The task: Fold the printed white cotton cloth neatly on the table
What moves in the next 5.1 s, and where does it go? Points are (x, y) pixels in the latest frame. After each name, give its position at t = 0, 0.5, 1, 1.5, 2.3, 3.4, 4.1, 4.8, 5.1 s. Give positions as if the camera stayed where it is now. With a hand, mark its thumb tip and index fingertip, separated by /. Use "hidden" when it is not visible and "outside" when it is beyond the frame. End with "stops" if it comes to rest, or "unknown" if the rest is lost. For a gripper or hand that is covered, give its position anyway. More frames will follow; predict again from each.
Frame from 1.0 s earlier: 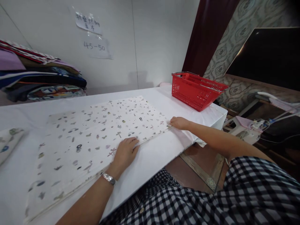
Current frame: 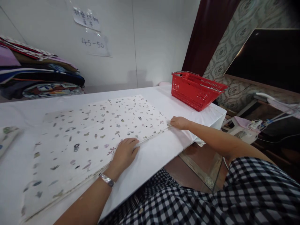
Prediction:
white cloth with small colorful prints: (101, 130) (102, 130) (101, 130) (107, 126) (115, 127) (119, 127) stops
left hand: (138, 147)/(140, 142) (137, 147)/(139, 142) (137, 146)/(139, 142) (136, 147)/(138, 142) (132, 148)/(134, 146) (125, 152)/(127, 150) (111, 162)/(119, 157) (117, 160)/(120, 159) (115, 158)/(118, 157)
right hand: (172, 126)/(173, 127) (173, 123)/(172, 123) (174, 127)/(173, 127) (177, 120)/(175, 120) (177, 122)/(174, 121) (135, 147)/(131, 148) (135, 147)/(130, 149) (135, 150)/(133, 151) (134, 151)/(132, 150)

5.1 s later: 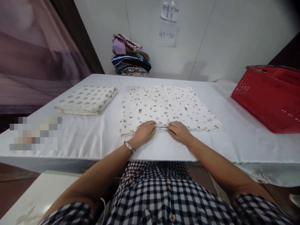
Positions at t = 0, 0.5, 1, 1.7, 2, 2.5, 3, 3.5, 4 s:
left hand: (155, 128)/(156, 129) (157, 129)/(159, 124) (160, 130)/(160, 131) (158, 131)/(161, 131) (158, 131)/(161, 131) (157, 130)/(160, 131) (141, 135)/(141, 130) (118, 137)/(121, 133) (119, 132)/(120, 132)
right hand: (169, 131)/(167, 130) (170, 128)/(166, 125) (166, 127)/(164, 126) (167, 130)/(163, 129) (166, 130)/(163, 128) (165, 131)/(162, 129) (160, 131)/(157, 130) stops

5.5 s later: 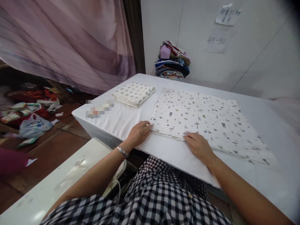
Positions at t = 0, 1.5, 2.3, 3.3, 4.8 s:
white cloth with small colorful prints: (202, 119) (201, 117) (201, 117) (201, 116) (194, 114)
left hand: (150, 131)/(153, 127) (160, 133)/(163, 132) (159, 131)/(162, 133) (162, 135)/(162, 137) (168, 134)/(175, 133)
right hand: (189, 140)/(184, 138) (187, 139)/(183, 136) (187, 139)/(183, 135) (186, 139)/(183, 136) (182, 136)/(180, 135)

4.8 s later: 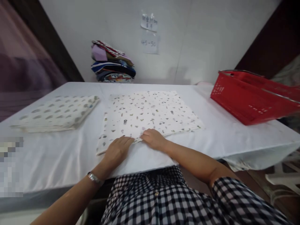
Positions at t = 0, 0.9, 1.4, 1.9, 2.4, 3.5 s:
white cloth with small colorful prints: (146, 114) (142, 113) (143, 118) (146, 114) (148, 115) (149, 58)
right hand: (142, 140)/(141, 139) (188, 135)/(185, 132) (201, 125)/(201, 129) unknown

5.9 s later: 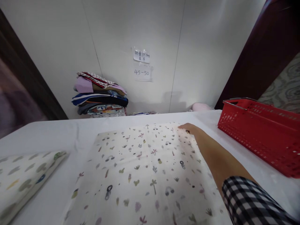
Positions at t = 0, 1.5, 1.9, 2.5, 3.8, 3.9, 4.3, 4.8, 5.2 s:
white cloth with small colorful prints: (148, 172) (145, 172) (147, 173) (157, 174) (176, 172) (181, 168) (186, 166) (189, 163) (186, 161)
right hand: (178, 128)/(182, 127) (173, 130)/(174, 128) (174, 131)/(175, 129) (139, 223)/(130, 199) (190, 195)/(183, 179) (210, 192)/(203, 179) (223, 192)/(215, 178) (230, 179)/(221, 166) (229, 181)/(223, 171)

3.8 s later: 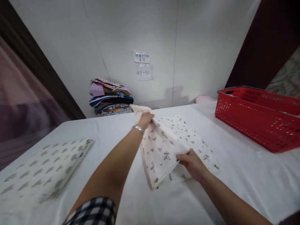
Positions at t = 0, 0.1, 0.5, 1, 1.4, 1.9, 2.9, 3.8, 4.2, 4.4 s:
white cloth with small colorful prints: (170, 147) (174, 145) (179, 144) (179, 141) (180, 141) (179, 141) (174, 147) (156, 153) stops
left hand: (155, 116)/(153, 116) (169, 114)/(168, 117) (171, 137)/(172, 141) (182, 175)/(183, 166) (173, 175)/(180, 169) (174, 178)/(181, 171) (144, 176)/(151, 172) (159, 198)/(159, 191) (159, 198)/(165, 189) (156, 199)/(164, 189)
right hand: (176, 157)/(173, 150) (192, 157)/(189, 151) (205, 160)/(203, 154) (210, 150)/(205, 143) (215, 155)/(212, 149) (220, 159)/(215, 153) (206, 179)/(209, 186) (191, 134)/(191, 135) (183, 122)/(182, 123) (181, 122)/(182, 123)

